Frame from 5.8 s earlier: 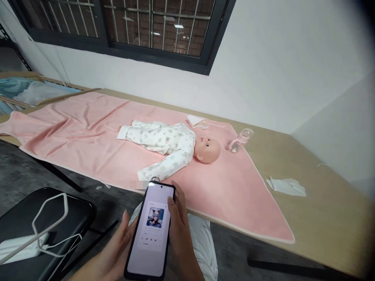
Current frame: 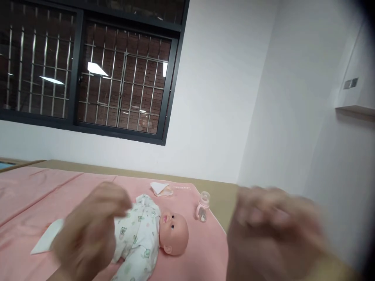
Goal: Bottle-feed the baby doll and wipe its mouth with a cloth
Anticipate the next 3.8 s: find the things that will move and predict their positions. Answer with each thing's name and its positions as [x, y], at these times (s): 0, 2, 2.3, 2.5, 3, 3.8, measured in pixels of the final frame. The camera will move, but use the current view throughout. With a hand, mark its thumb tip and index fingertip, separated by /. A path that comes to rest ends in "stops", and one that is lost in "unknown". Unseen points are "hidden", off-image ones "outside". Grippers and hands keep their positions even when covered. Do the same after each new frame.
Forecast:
baby bottle with pink handles: [202, 211] hidden hidden [137, 200] [137, 205] [132, 191]
clear plastic bottle cap: [205, 197] hidden hidden [150, 196] [152, 205] [173, 182]

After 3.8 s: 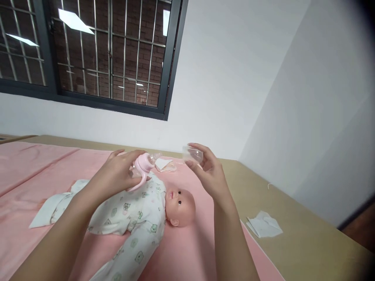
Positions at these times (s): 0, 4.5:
baby bottle with pink handles: [141, 166] [115, 166]
left hand: [144, 174]/[147, 158] [162, 179]/[171, 174]
right hand: [187, 159]/[188, 144] [179, 173]/[178, 173]

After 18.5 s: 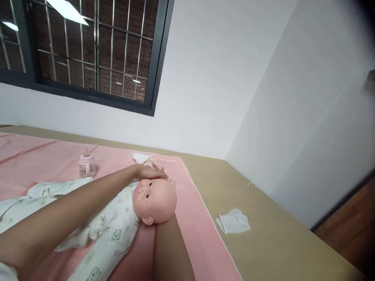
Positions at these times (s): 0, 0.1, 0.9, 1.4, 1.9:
right hand: [168, 172]/[156, 177] [176, 165]/[165, 162] [200, 187]/[201, 184] [197, 186]/[199, 183] [199, 182]/[201, 179]

